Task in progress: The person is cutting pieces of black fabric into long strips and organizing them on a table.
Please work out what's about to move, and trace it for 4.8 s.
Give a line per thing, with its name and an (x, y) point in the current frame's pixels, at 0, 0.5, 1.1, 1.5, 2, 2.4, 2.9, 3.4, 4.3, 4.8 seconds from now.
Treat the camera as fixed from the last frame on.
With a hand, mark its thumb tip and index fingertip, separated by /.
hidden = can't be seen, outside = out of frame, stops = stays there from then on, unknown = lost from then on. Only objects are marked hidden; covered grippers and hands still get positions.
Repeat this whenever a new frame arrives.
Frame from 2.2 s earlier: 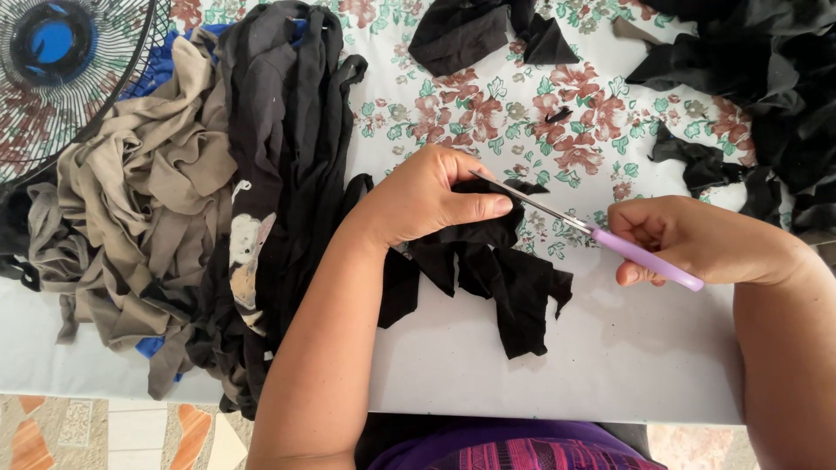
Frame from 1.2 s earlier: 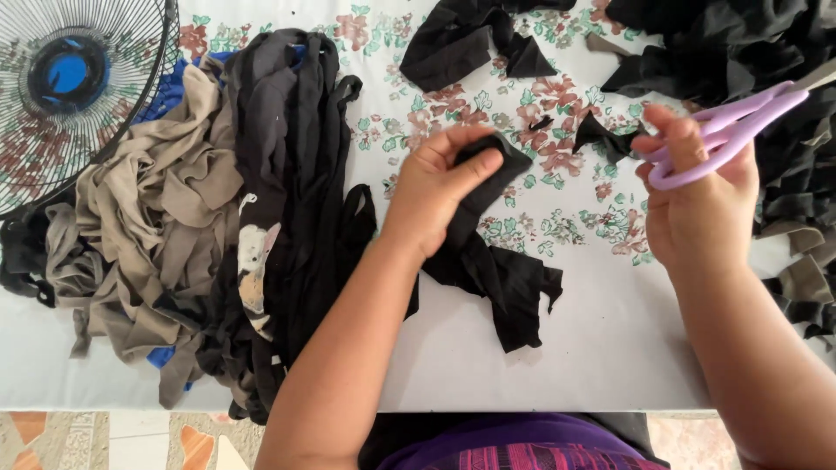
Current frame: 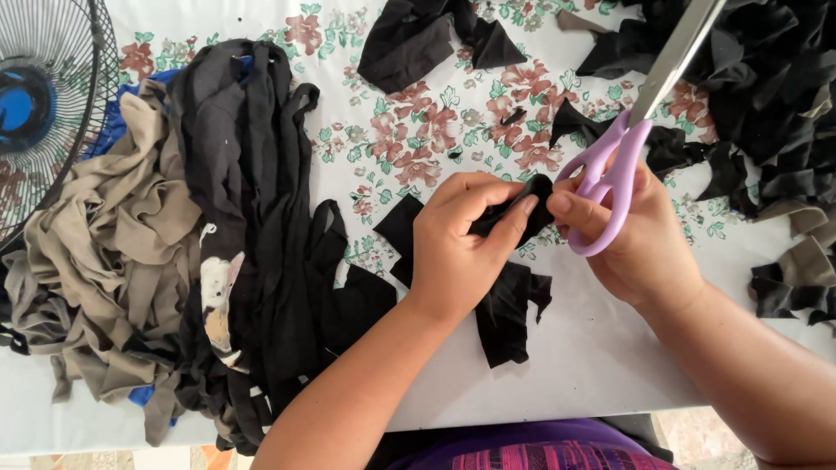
purple-handled scissors: (635, 123) (647, 127) (638, 135) (604, 158) (635, 141) (608, 131) (525, 185) (520, 189) (615, 143) (568, 154)
long black fabric strip: (507, 268) (504, 276) (507, 277) (505, 279) (504, 281) (496, 277) (479, 272) (480, 271) (499, 260) (491, 268)
left hand: (531, 202)/(519, 189) (531, 206)/(530, 182) (535, 213)/(535, 193) (533, 202)/(532, 187) (536, 222)/(542, 187) (510, 198)/(504, 186) (464, 170)/(453, 164) (464, 183)/(452, 166) (491, 181)/(489, 164) (489, 197)/(479, 191)
right hand: (558, 199)/(575, 167) (567, 206)/(573, 167) (549, 205)/(579, 171) (535, 217)/(560, 182) (551, 212)/(576, 178) (555, 215)/(573, 182) (536, 245)/(576, 191) (534, 246)/(575, 191) (568, 232)/(581, 199) (557, 210)/(572, 183)

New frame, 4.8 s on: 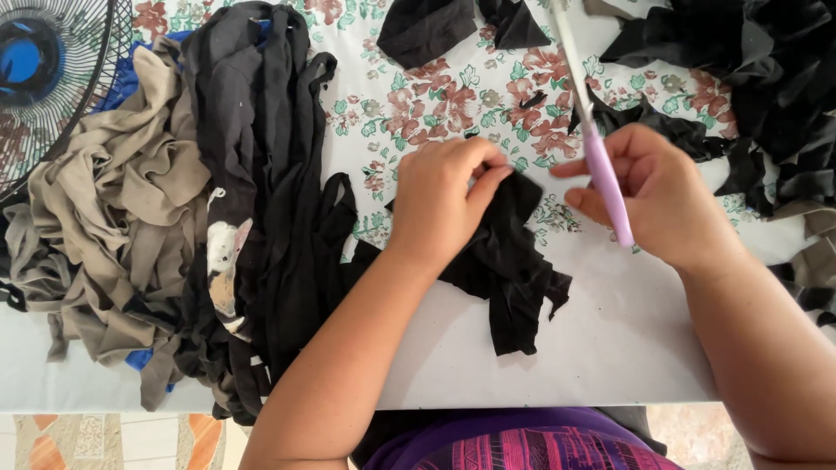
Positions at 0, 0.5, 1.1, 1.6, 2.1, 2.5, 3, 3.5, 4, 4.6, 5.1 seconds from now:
purple-handled scissors: (590, 133) (636, 96) (651, 95) (657, 96) (669, 105) (656, 102) (688, 93) (638, 158) (568, 127) (534, 162) (539, 167)
long black fabric strip: (503, 248) (518, 250) (521, 245) (525, 250) (530, 252) (527, 258) (525, 253) (522, 255) (502, 240) (485, 239) (493, 236)
left hand: (505, 175)/(495, 167) (528, 188)/(524, 175) (547, 193)/(535, 160) (550, 189)/(544, 171) (548, 187)/(543, 172) (553, 192)/(554, 170) (542, 187)/(550, 164) (542, 186)/(550, 166) (486, 148)/(470, 109) (468, 134)/(439, 105) (469, 131)/(438, 97)
right hand: (574, 192)/(591, 165) (581, 178)/(575, 151) (580, 186)/(583, 147) (589, 181)/(605, 116) (584, 197)/(590, 165) (576, 188)/(594, 153) (593, 179)/(615, 133) (565, 196)/(611, 148) (552, 206)/(584, 165) (532, 219)/(578, 176) (538, 212)/(578, 197)

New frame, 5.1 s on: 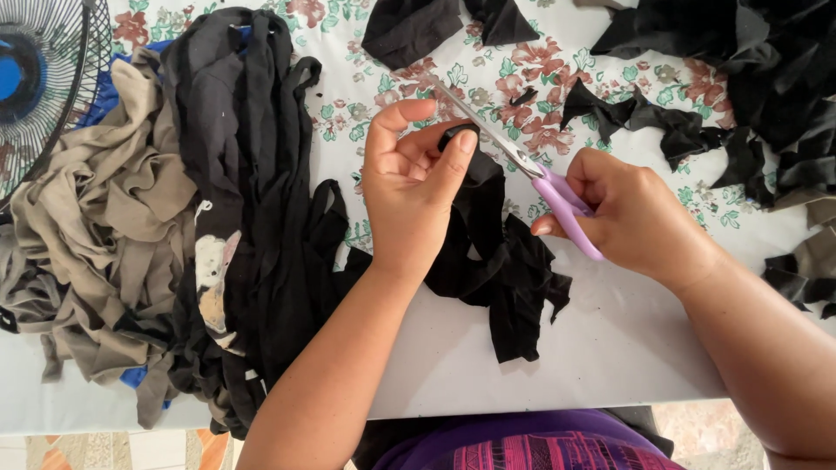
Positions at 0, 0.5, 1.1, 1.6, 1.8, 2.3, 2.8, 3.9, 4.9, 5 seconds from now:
purple-handled scissors: (539, 176) (587, 123) (583, 126) (594, 126) (667, 100) (629, 137) (665, 98) (692, 61) (689, 101) (682, 105)
long black fabric strip: (494, 248) (502, 280) (476, 280) (459, 205) (441, 172) (462, 161) (512, 224) (497, 212) (539, 181) (535, 189)
left hand: (468, 143)/(436, 111) (505, 263)/(502, 241) (514, 248)/(490, 215) (476, 173)/(465, 164) (426, 117)/(421, 116) (454, 163)/(446, 108) (519, 191)/(538, 193) (526, 184)/(530, 190) (553, 199)/(525, 199) (552, 198)/(523, 200)
right hand: (540, 221)/(580, 205) (570, 176)/(582, 164) (570, 188)/(577, 154) (581, 186)/(549, 194) (605, 153)/(590, 161) (567, 195)/(558, 179) (596, 187)/(599, 166) (615, 148)/(642, 108) (586, 187)/(608, 154) (574, 184)/(598, 139)

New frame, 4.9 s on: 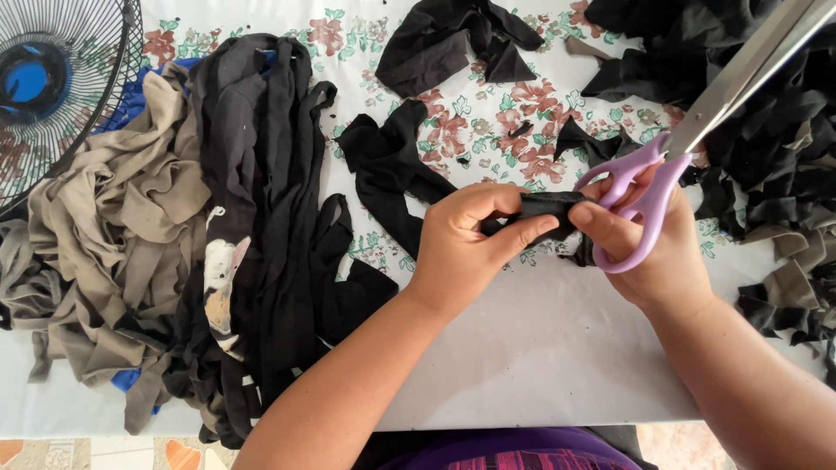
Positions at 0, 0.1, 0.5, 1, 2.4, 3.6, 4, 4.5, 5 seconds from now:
purple-handled scissors: (673, 149) (668, 152) (678, 143) (700, 132) (640, 143) (502, 221) (503, 220) (502, 221) (512, 223)
long black fabric strip: (538, 211) (535, 219) (546, 229) (525, 220) (527, 251) (432, 153) (432, 154) (428, 156) (433, 166)
left hand: (552, 228)/(526, 227) (550, 227)/(523, 228) (561, 259)/(547, 240) (516, 213)/(469, 213) (548, 238)/(547, 231) (411, 121)/(430, 123) (413, 122)/(434, 136) (395, 120)/(421, 124) (416, 124)/(436, 129)
right hand: (581, 219)/(600, 191) (572, 216)/(593, 177) (586, 209)/(600, 189) (601, 198)/(627, 170) (573, 215)/(585, 181) (514, 269)/(502, 263) (511, 268)/(503, 278) (505, 269)/(511, 287) (517, 271)/(523, 287)

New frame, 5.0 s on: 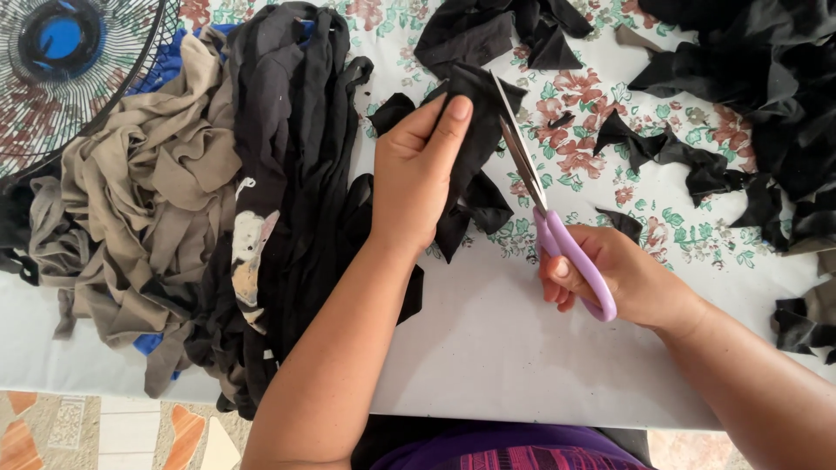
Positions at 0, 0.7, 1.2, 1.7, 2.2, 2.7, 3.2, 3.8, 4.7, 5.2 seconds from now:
purple-handled scissors: (545, 213) (575, 207) (592, 216) (599, 215) (600, 213) (604, 222) (659, 141) (712, 72) (685, 82) (685, 82)
long black fabric strip: (473, 146) (476, 155) (482, 195) (486, 191) (481, 192) (494, 215) (494, 199) (466, 187) (577, 244) (531, 146)
small curved black fabric scrap: (623, 223) (623, 223) (623, 223) (623, 223) (623, 223) (623, 223) (656, 211) (679, 202) stops
left hand: (460, 100)/(478, 108) (471, 106)/(480, 92) (508, 161)/(490, 84) (494, 140)/(485, 74) (500, 158)/(479, 63) (519, 182)/(501, 78) (512, 164)/(498, 82) (577, 228)/(571, 145) (584, 236)/(600, 185) (434, 143)/(461, 119)
right hand: (548, 262)/(549, 279) (584, 254)/(601, 271) (606, 267)/(612, 265) (611, 267)/(620, 264) (622, 259)/(615, 248) (623, 268)/(621, 258) (607, 210)/(578, 201) (717, 137)/(771, 113) (607, 216)/(608, 213) unknown

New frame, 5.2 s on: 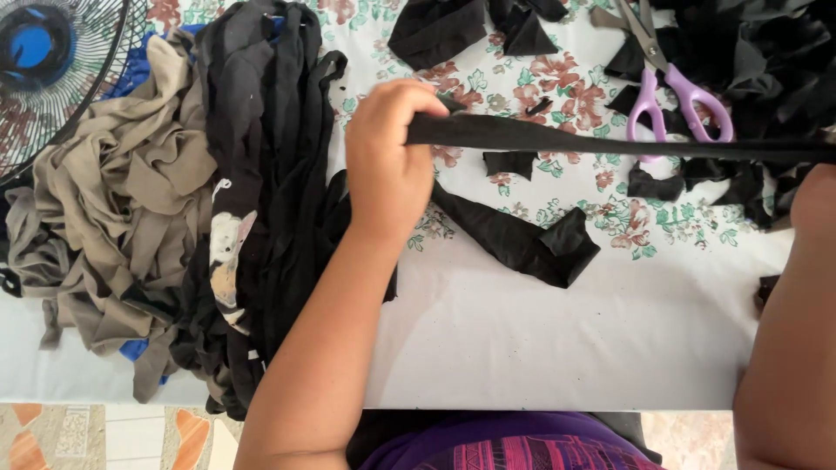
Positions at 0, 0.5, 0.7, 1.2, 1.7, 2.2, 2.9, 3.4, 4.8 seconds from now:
long black fabric strip: (509, 134) (544, 239) (544, 239) (535, 240) (560, 228) (579, 224) (569, 229) (573, 227) (595, 234)
left hand: (413, 137)/(436, 111) (413, 83)/(425, 80) (421, 95)/(420, 84) (419, 129)/(411, 115) (553, 171)/(558, 177) (559, 185)/(577, 189) (558, 199)/(558, 184) (559, 203)/(552, 177) (572, 221)/(552, 189)

